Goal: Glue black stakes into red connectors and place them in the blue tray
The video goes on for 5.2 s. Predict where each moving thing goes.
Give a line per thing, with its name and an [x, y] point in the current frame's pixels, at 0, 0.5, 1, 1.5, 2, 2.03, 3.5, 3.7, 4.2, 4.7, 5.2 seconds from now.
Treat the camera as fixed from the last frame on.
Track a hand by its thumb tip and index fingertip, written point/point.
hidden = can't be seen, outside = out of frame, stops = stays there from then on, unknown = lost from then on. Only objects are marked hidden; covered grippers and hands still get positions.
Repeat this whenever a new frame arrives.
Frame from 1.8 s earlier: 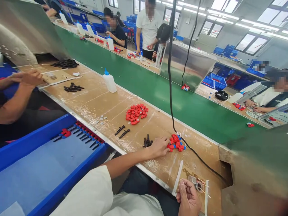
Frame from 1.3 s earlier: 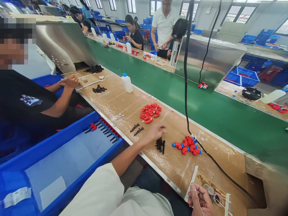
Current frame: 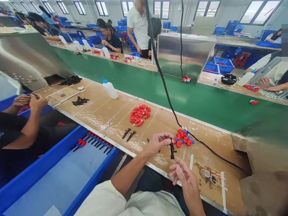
black plastic stake: [172, 150] [184, 161] [185, 191] [193, 196] [193, 192] [193, 191] [211, 192] [211, 193] [210, 192] [207, 192] [205, 193]
wooden glue swab: [220, 184] [220, 184] [220, 184] [221, 188] [224, 189] [223, 189] [223, 189] [225, 194] [223, 192] [221, 194] [215, 195]
left hand: [172, 141]/[173, 139] [181, 153]/[179, 153] [191, 187]/[186, 195] [196, 194]/[190, 195] [197, 191]/[190, 190] [198, 191]/[190, 190] [216, 191]/[212, 194] [216, 191]/[214, 195] [214, 191]/[212, 195] [213, 190]/[210, 197] [210, 193]/[204, 197]
right hand: [178, 167]/[173, 159] [184, 167]/[181, 162] [193, 189]/[183, 182] [225, 189]/[225, 188] [224, 189]/[220, 186] [223, 189]/[219, 186] [235, 195]/[228, 193] [235, 199]/[229, 196] [230, 194]/[223, 193] [228, 201]/[222, 196] [222, 209]/[214, 199]

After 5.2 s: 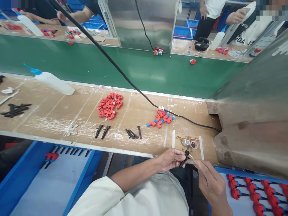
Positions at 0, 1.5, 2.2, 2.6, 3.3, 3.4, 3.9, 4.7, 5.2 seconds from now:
black plastic stake: [184, 158] [180, 158] [182, 161] [179, 164] [172, 163] [166, 158] [146, 145] [150, 142] [150, 144]
wooden glue swab: [192, 158] [192, 150] [191, 158] [203, 159] [200, 144] [198, 141] stops
red connector with blue cap: [159, 124] [159, 124] [159, 124] [159, 124] [159, 124] [159, 124] [159, 123] [165, 134] [163, 140]
left hand: [188, 158]/[185, 162] [181, 160]/[181, 164] [184, 161]/[181, 167] [181, 162]/[183, 164] [173, 160]/[175, 162] [165, 156]/[168, 157] [146, 143]/[148, 143] [150, 140]/[152, 141] [150, 141]/[153, 141]
right hand: [199, 166]/[191, 161] [191, 155]/[192, 152] [195, 159]/[193, 158] [209, 159]/[208, 159] [203, 145]/[215, 141] [196, 142]/[200, 137] [154, 123]/[158, 126] [167, 132]/[164, 132] [163, 137]/[165, 137]

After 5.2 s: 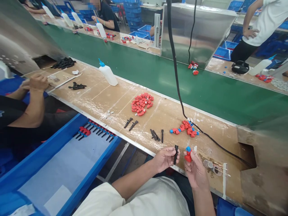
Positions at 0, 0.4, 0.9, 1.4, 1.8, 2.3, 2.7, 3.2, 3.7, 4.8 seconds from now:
black plastic stake: [176, 155] [178, 156] [178, 157] [179, 162] [182, 165] [181, 166] [182, 165] [183, 166] [184, 168] [187, 183]
red connector with blue cap: [188, 155] [189, 159] [190, 157] [191, 160] [192, 163] [192, 165] [191, 166] [188, 167] [188, 172] [187, 191]
left hand: [177, 152]/[178, 153] [181, 154]/[181, 156] [181, 155]/[178, 156] [182, 160]/[180, 162] [186, 164]/[180, 164] [186, 164]/[180, 164] [186, 166]/[180, 165] [186, 168]/[178, 167] [186, 172]/[181, 173] [184, 194]/[185, 178]
right hand: [191, 153]/[191, 153] [190, 160]/[189, 153] [191, 164]/[193, 158] [193, 163]/[193, 154] [192, 166]/[188, 160] [193, 169]/[190, 162] [190, 169]/[190, 161] [188, 169]/[187, 162] [184, 176]/[186, 162] [188, 188]/[187, 182]

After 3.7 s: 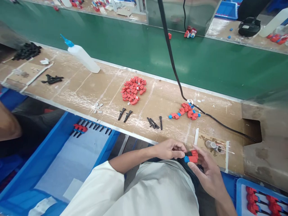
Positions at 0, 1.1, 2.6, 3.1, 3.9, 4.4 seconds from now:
black plastic stake: [187, 154] [192, 173] [194, 151] [204, 176] outside outside
red connector with blue cap: [192, 157] [193, 181] [202, 168] [208, 196] outside outside
left hand: [190, 159]/[185, 158] [189, 185]/[189, 166] [195, 158]/[204, 159] [208, 181]/[218, 173] outside/[231, 206] outside/[224, 205]
right hand: [188, 161]/[189, 147] [193, 178]/[192, 172] [206, 161]/[192, 170] [225, 200]/[202, 191] outside outside

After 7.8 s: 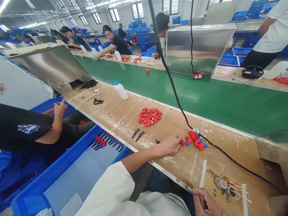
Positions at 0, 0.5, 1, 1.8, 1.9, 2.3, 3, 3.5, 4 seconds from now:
red connector with blue cap: [182, 143] [191, 168] [190, 155] [187, 155] [187, 155] hidden hidden hidden hidden
bunch of red connectors with blue caps: [196, 140] [196, 140] [196, 140] [196, 146] [195, 146] [195, 146] [188, 145] stops
black plastic stake: hidden [158, 147] [158, 147] [158, 147] [158, 147] [158, 147] [158, 145] [166, 146] [170, 153]
left hand: [181, 146]/[183, 145] [194, 171]/[195, 167] [189, 158]/[191, 155] [197, 159]/[196, 145] [191, 161]/[191, 147] [192, 154]/[192, 142] [161, 149]/[160, 141] [162, 146]/[166, 142] [171, 147]/[174, 147]

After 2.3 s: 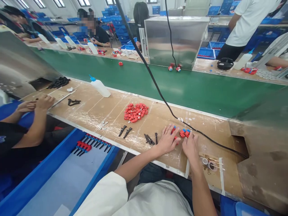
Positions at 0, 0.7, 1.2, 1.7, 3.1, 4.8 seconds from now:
bunch of red connectors with blue caps: [182, 133] [175, 133] stops
black plastic stake: [148, 139] [148, 137] [155, 137] [159, 143] [178, 170] [189, 161]
left hand: [179, 140]/[179, 129] [150, 140]/[149, 133] [152, 138]/[155, 133] [160, 137]/[162, 136] [178, 168]/[177, 174] [190, 162]/[190, 163]
right hand: [185, 138]/[185, 132] [168, 156]/[166, 153] [165, 161]/[161, 161] [163, 164]/[160, 164] [183, 165]/[180, 165] [219, 169]/[220, 171]

